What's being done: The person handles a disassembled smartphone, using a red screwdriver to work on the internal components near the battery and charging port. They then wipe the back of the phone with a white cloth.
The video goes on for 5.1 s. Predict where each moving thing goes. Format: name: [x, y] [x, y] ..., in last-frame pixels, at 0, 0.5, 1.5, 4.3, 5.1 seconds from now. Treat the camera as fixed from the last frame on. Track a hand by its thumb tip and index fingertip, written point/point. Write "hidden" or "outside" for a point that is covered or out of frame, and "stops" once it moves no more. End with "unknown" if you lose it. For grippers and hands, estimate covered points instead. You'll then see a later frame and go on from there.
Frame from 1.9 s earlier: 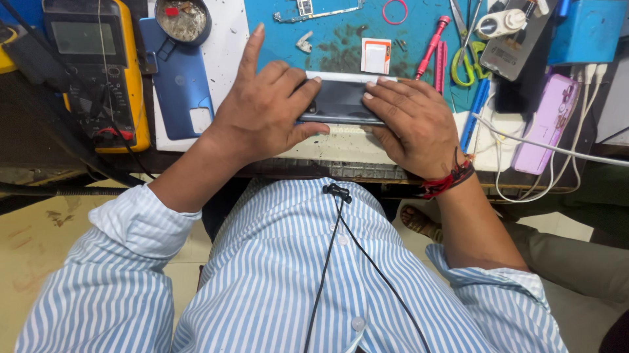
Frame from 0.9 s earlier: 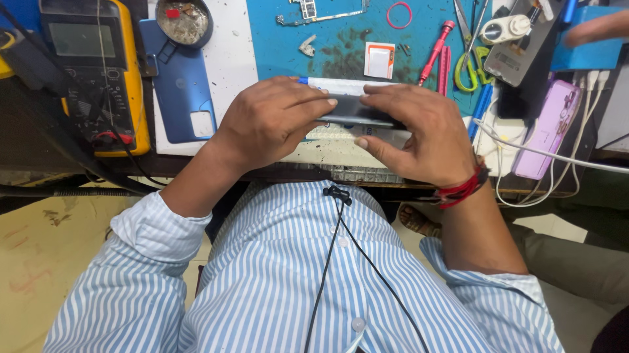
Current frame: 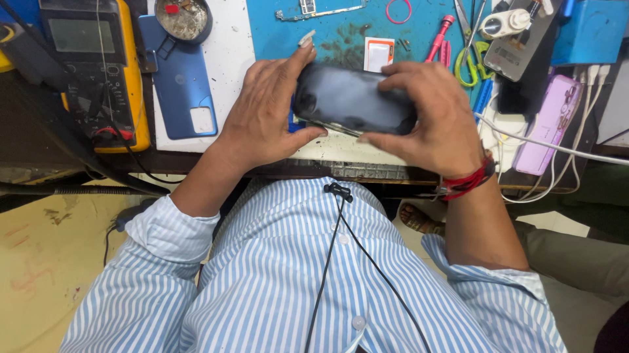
dark phone back cover: [354, 99] [433, 22] [435, 25] [332, 112] [340, 106]
phone body with exposed battery: [342, 129] [348, 111] [352, 111] [378, 131] [378, 131]
left hand: [323, 138]/[304, 44] [324, 139]/[321, 66] [327, 141]/[311, 64] [324, 148]/[320, 121] [319, 128]/[337, 126]
right hand: [367, 139]/[388, 87] [387, 102]/[420, 69] [372, 140]/[375, 108] unknown

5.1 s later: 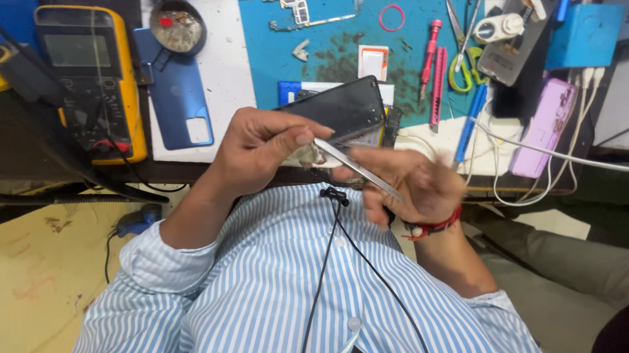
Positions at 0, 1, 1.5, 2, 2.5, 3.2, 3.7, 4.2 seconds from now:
dark phone back cover: [329, 113] [328, 108] [328, 108] [324, 116] [327, 106] [325, 141] [308, 142] [315, 152]
metal tweezers: [356, 168] [335, 157] [356, 190] [426, 170] [428, 165] [409, 160] [410, 176] [398, 174]
small white cloth: [311, 156] [316, 140] [343, 132] [382, 136] [381, 125] [326, 150] [345, 132] [337, 120]
left hand: [309, 135]/[327, 133] [318, 125]/[348, 129] [339, 141]/[345, 146] [317, 175]/[283, 95] [315, 163]/[274, 113] [262, 113]/[318, 79] [241, 97]/[330, 87] [247, 120]/[336, 86]
right hand: [400, 170]/[358, 152] [348, 170]/[347, 150] [336, 157]/[340, 137] [394, 145]/[393, 135] [397, 137]/[401, 132] [349, 158]/[356, 151] [357, 145]/[365, 140] [346, 139]/[356, 130]

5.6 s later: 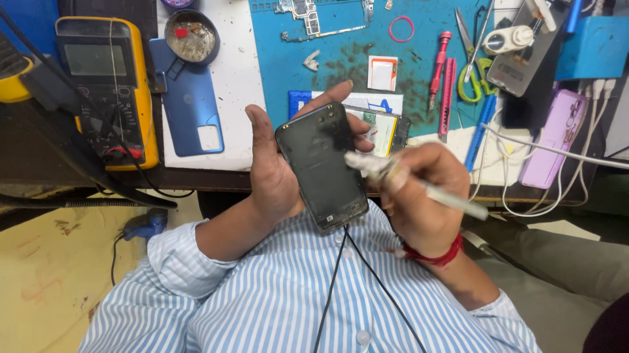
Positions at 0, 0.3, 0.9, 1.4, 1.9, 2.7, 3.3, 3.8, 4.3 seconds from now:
dark phone back cover: [322, 166] [317, 161] [332, 165] [332, 164] [331, 166] [327, 168] [318, 123] [329, 129] [333, 132]
metal tweezers: [438, 194] [433, 173] [417, 177] [427, 184] [439, 164] [437, 188] [424, 137] [435, 135] [447, 153]
small white cloth: [369, 165] [370, 144] [348, 134] [350, 137] [372, 130] [354, 146] [352, 87] [348, 100] [357, 107]
left hand: [245, 106]/[343, 90] [243, 103]/[329, 83] [272, 131]/[347, 97] [276, 155]/[346, 101] [268, 149]/[350, 105] [255, 140]/[341, 95] [241, 144]/[281, 43] [277, 182]/[285, 41] [288, 176]/[295, 40]
right hand: [389, 161]/[391, 155] [392, 142]/[387, 142] [360, 151]/[366, 142] [362, 157]/[368, 148] [388, 147]/[389, 143] [380, 159]/[383, 153] [385, 99]/[369, 102] [379, 112]/[375, 109] [376, 124]/[380, 123]

